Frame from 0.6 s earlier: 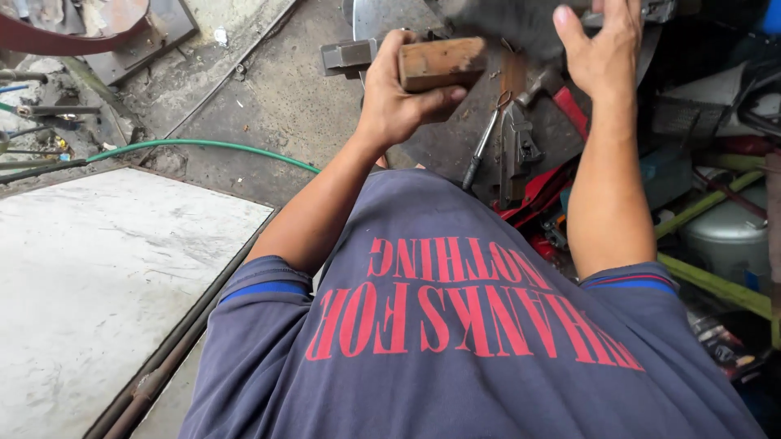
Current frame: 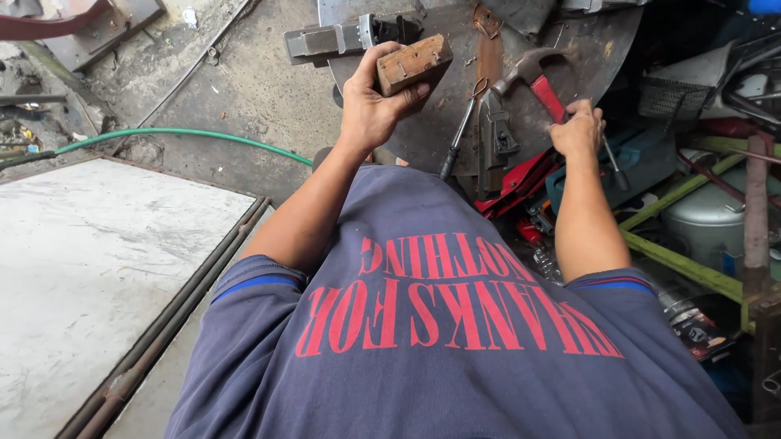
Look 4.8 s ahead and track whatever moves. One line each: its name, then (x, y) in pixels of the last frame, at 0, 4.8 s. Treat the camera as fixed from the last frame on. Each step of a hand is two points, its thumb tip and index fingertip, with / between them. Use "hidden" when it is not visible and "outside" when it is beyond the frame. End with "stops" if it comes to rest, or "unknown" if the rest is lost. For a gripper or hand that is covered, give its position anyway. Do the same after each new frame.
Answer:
rusty brown rectangular block: (414, 65) (434, 81)
left hand: (424, 87)/(401, 52) (430, 80)/(415, 90)

